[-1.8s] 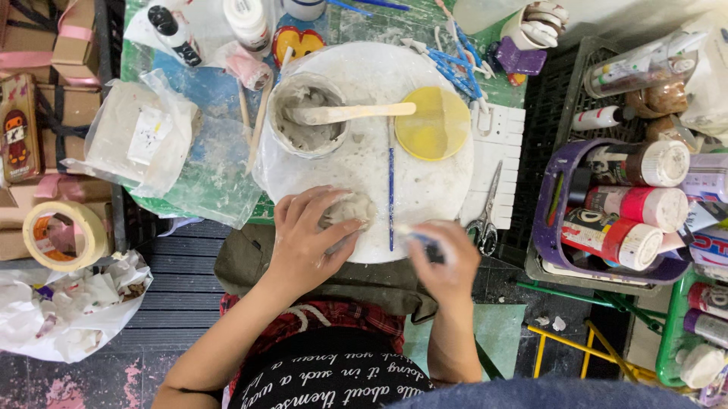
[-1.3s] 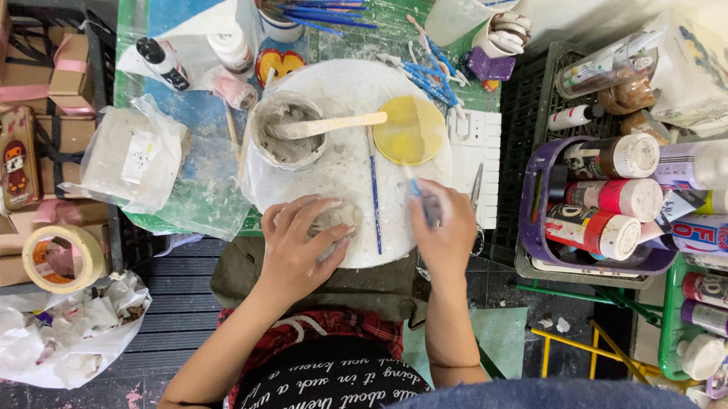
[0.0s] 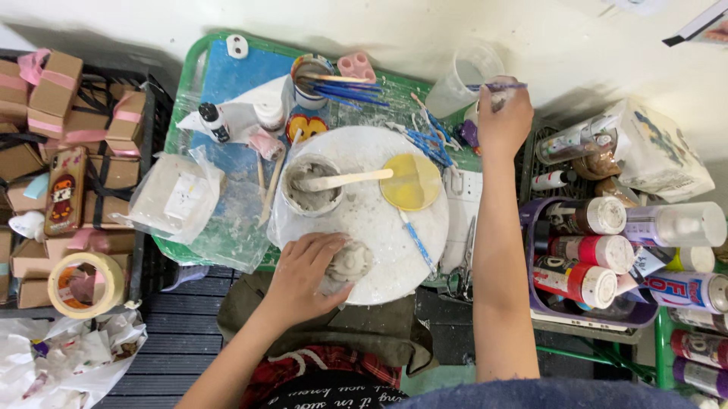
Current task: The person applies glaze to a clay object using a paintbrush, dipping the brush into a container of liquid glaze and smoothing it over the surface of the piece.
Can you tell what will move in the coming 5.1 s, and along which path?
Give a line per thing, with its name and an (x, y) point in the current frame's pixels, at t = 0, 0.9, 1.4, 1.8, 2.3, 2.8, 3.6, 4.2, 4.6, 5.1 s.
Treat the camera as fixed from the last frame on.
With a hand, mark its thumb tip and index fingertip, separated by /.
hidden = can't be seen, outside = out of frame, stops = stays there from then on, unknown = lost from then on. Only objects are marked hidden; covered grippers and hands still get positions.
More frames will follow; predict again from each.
thin dark blue paintbrush: (496, 86) (369, 214) (389, 209) (375, 199) (375, 194) (441, 260) (439, 281) (443, 283) stops
left hand: (349, 284)/(345, 240) (358, 284)/(343, 239) (357, 282)/(343, 240) (357, 280)/(344, 238) (358, 282)/(345, 238) (359, 279)/(347, 239) stops
right hand: (491, 84)/(499, 83) (351, 211)/(348, 200) (373, 206)/(373, 198) (357, 200)/(359, 194) (361, 192)/(366, 189) (442, 262)/(440, 257) (432, 282)/(439, 277) (435, 284)/(443, 279) stops

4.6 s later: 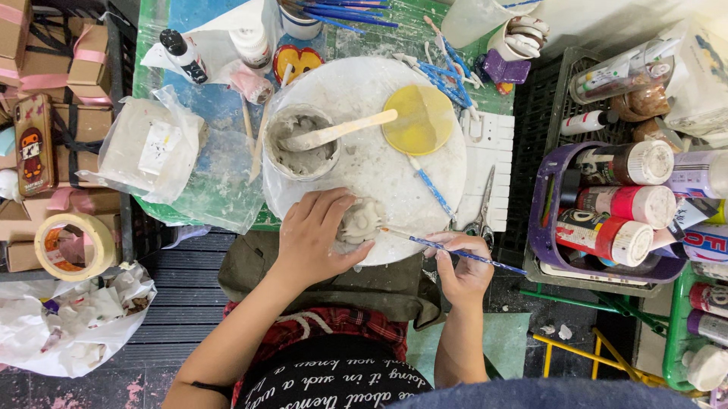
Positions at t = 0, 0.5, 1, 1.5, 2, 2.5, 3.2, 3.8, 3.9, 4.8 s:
thin dark blue paintbrush: (455, 251) (456, 249) (454, 246) (448, 242) (445, 240) (444, 242) (401, 213) (476, 200) (505, 189) (515, 219)
left hand: (369, 240)/(351, 200) (368, 240)/(352, 201) (367, 238)/(351, 199) (367, 239)/(351, 200) (367, 238)/(351, 199) (371, 250)/(369, 235) (323, 191)/(260, 154) (337, 213)/(296, 188) (352, 223)/(330, 210) (352, 219)/(361, 212)
right hand: (441, 249)/(451, 245) (446, 248)/(456, 244) (451, 244)/(457, 241) (443, 241)/(451, 237) (442, 238)/(446, 236) (453, 242)/(453, 238) (386, 209)/(397, 204) (483, 198)/(482, 194) (505, 181)/(502, 185) (533, 219)/(512, 216)

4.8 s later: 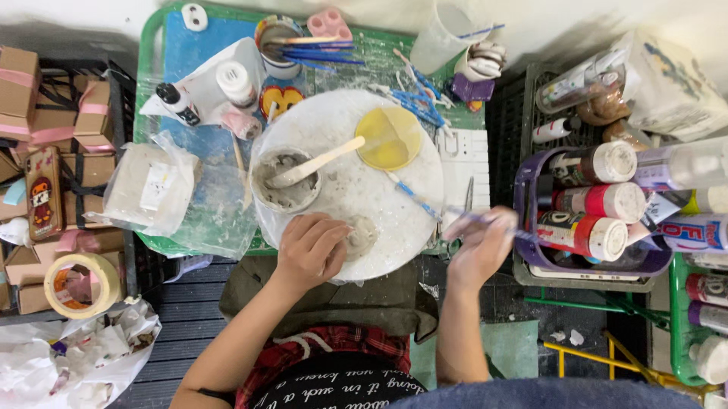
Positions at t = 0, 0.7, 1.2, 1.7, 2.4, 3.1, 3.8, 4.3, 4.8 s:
thin dark blue paintbrush: (489, 224) (434, 257) (436, 255) (436, 258) (438, 263) (432, 263) (441, 259) (436, 253) (422, 281)
small grey clay piece: (356, 236) (353, 243) (353, 240) (344, 239) stops
left hand: (337, 237)/(344, 228) (347, 241)/(352, 230) (339, 246)/(345, 229) (311, 253)/(325, 221) (317, 252)/(328, 222) stops
right hand: (506, 222)/(487, 221) (451, 253)/(438, 256) (454, 252)/(439, 253) (451, 253)/(437, 253) (449, 260)/(438, 258) (444, 259)/(433, 257) (449, 256)/(439, 255) (438, 249)/(429, 248) (416, 277)/(414, 267)

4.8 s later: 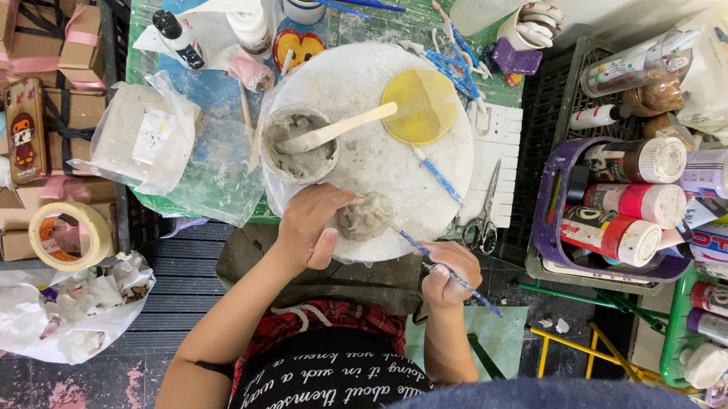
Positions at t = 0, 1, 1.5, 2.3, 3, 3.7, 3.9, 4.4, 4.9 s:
thin dark blue paintbrush: (444, 268) (422, 288) (427, 284) (423, 266) (443, 271) (435, 274) (428, 269) (444, 266) (453, 264)
right hand: (438, 263)/(436, 252) (419, 283)/(414, 272) (424, 280)/(418, 268) (416, 257)/(425, 255) (438, 263)/(447, 261) (426, 265)/(433, 260) (419, 259)/(428, 257) (431, 253)/(440, 255) (445, 253)/(452, 254)

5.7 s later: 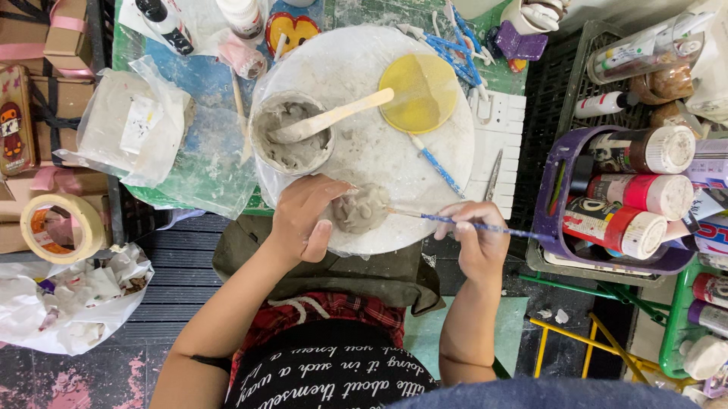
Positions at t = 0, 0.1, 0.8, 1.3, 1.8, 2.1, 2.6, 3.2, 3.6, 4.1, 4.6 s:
thin dark blue paintbrush: (469, 224) (469, 219) (474, 209) (475, 207) (477, 206) (475, 218) (475, 226) (470, 225) (457, 233) (451, 226) (448, 244)
right hand: (458, 219)/(461, 217) (460, 216)/(461, 213) (466, 204)/(465, 203) (466, 202)/(465, 201) (470, 200)/(467, 202) (470, 209)/(467, 212) (473, 220)/(470, 220) (475, 218)/(467, 219) (461, 223)/(451, 226) (461, 218)/(448, 221) (451, 235)/(444, 237)

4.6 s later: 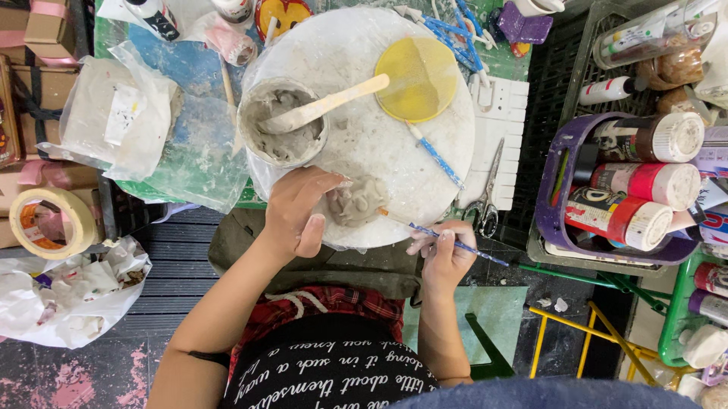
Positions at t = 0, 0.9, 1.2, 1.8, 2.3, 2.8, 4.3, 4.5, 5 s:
thin dark blue paintbrush: (446, 239) (445, 238) (441, 263) (447, 261) (448, 265) (430, 281) (423, 282) (414, 288) (419, 292)
small grey clay piece: (356, 200) (357, 200) (357, 200) (358, 201) (357, 204) (352, 211) (356, 219) stops
round white turntable: (359, 127) (359, 127) (359, 127) (359, 127) (359, 127) (359, 127) (351, 143) stops
left hand: (324, 213)/(338, 180) (325, 213)/(338, 180) (325, 212)/(338, 180) (326, 212)/(338, 181) (323, 214)/(337, 181) (325, 222)/(340, 186) (273, 221)/(314, 196) (284, 229)/(326, 207) (264, 233)/(213, 190)
right hand: (449, 229)/(442, 231) (445, 230)/(439, 228) (436, 250)/(431, 249) (445, 250)/(437, 246) (444, 255)/(433, 247) (425, 272)/(419, 262) (393, 273)/(401, 267) (387, 270)/(398, 268) (399, 269)/(412, 275)

